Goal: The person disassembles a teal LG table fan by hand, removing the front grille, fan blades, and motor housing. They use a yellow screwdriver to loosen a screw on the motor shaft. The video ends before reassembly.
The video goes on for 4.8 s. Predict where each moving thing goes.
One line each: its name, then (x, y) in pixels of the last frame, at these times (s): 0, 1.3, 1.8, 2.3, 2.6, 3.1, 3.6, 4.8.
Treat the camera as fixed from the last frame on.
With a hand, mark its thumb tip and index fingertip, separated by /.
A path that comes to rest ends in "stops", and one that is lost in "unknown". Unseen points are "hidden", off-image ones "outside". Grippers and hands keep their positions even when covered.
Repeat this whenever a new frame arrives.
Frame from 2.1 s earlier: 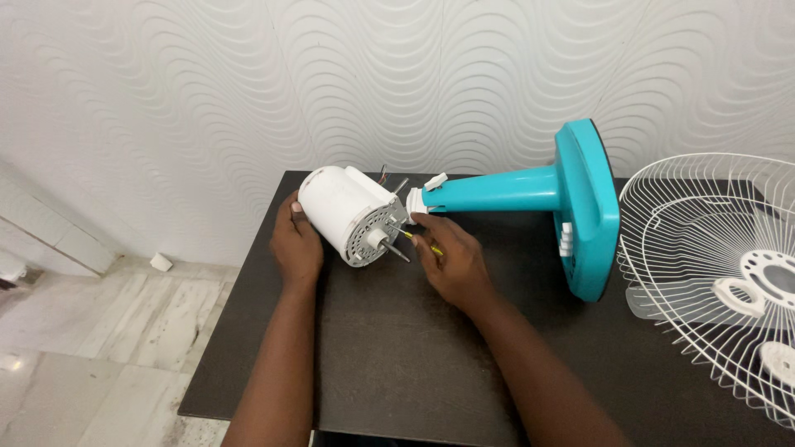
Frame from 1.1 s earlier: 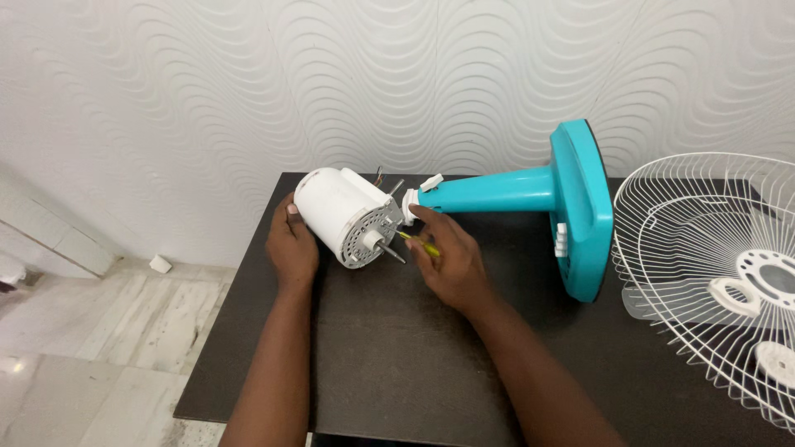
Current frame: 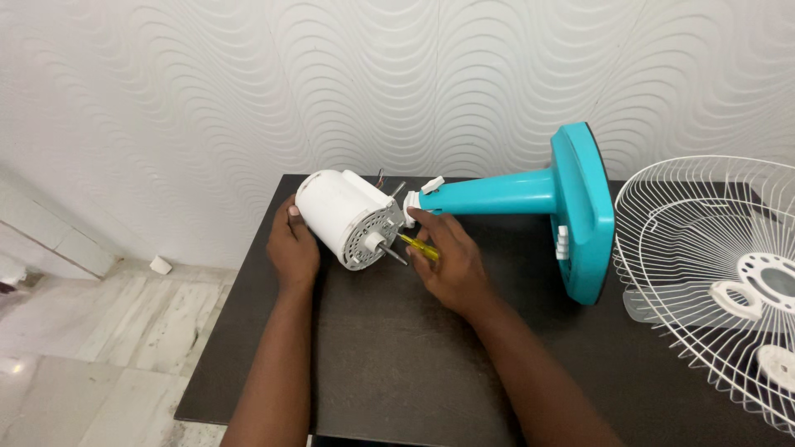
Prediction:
yellow screwdriver: (417, 246) (415, 241) (418, 244) (417, 243) (411, 252) (404, 251) (397, 247) (391, 267)
left hand: (292, 206)/(296, 197) (291, 205)/(296, 196) (291, 205)/(297, 196) (292, 204)/(296, 196) (291, 205)/(295, 197) (291, 204)/(295, 195) (290, 203)/(295, 195) (276, 212)/(277, 211)
right hand: (410, 248)/(412, 210) (414, 233)/(422, 218) (411, 236)/(419, 221) (408, 246)/(415, 214) (399, 251)/(406, 226) (394, 252)/(399, 229) (393, 252)/(392, 222) (380, 270)/(390, 260)

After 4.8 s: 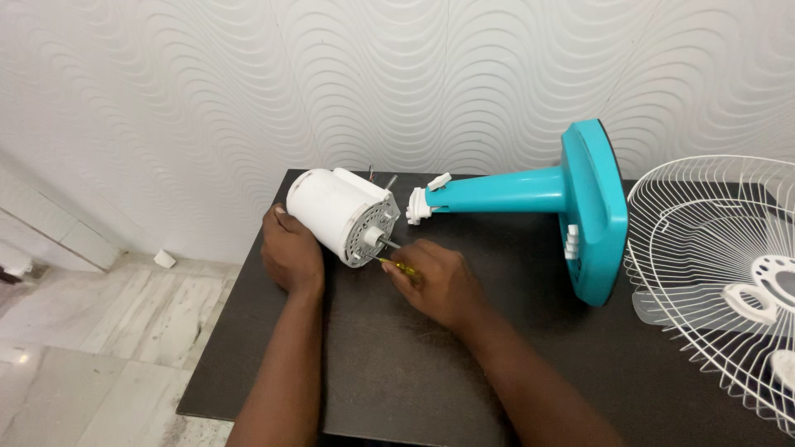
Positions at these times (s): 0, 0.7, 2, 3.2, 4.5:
yellow screwdriver: (396, 266) (399, 267) (381, 259) stops
right hand: (385, 269)/(395, 258) (383, 261)/(393, 258) (386, 272)/(390, 266) (391, 265)/(391, 285) (386, 262)/(392, 293)

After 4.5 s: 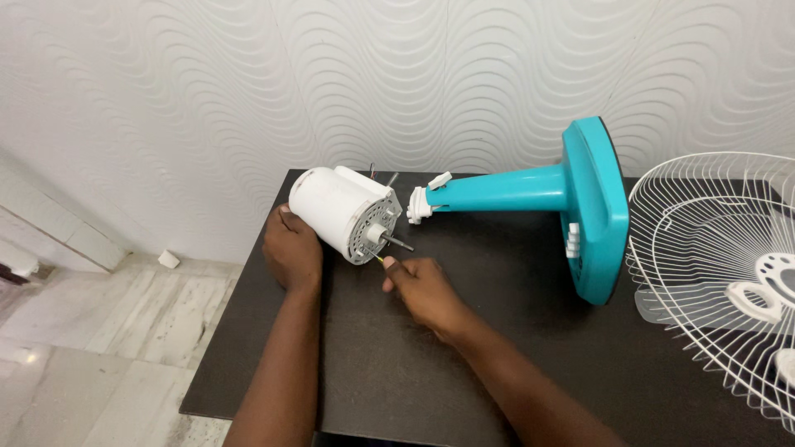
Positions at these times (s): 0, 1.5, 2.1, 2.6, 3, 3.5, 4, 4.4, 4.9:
right hand: (387, 260)/(392, 291) (383, 265)/(389, 241) (385, 262)/(388, 234) (382, 263)/(382, 228) (384, 264)/(384, 236) (388, 271)/(381, 244) (379, 269)/(379, 250) stops

